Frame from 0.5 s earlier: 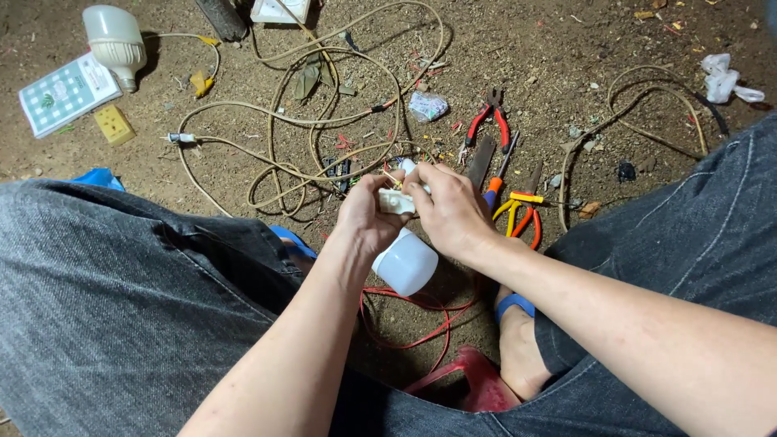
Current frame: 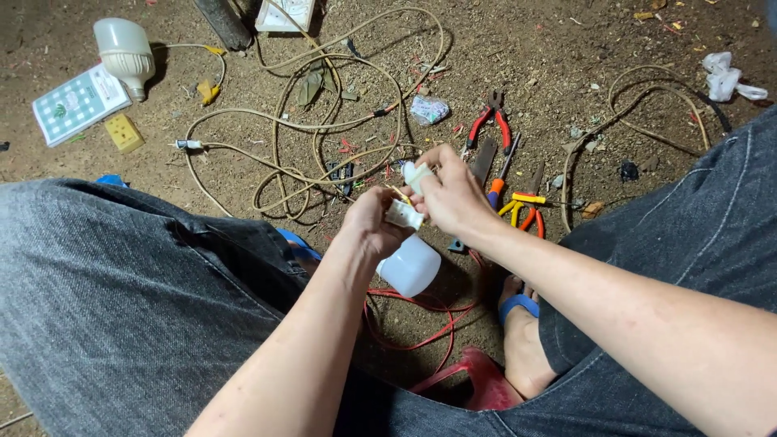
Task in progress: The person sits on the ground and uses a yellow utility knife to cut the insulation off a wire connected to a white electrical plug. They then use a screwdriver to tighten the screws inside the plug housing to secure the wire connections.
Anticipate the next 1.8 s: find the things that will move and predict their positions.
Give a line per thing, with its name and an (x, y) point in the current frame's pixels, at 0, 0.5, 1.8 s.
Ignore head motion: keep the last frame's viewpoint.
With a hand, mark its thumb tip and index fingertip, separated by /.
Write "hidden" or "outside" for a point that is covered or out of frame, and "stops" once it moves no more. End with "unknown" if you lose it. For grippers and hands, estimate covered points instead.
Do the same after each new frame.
white electrical plug housing: (406, 211) (420, 196) (439, 178)
left hand: (395, 189)/(410, 187) (406, 186)/(414, 190) (184, 102)/(212, 71)
right hand: (428, 175)/(416, 163) (411, 211)/(412, 183) (423, 156)/(428, 163)

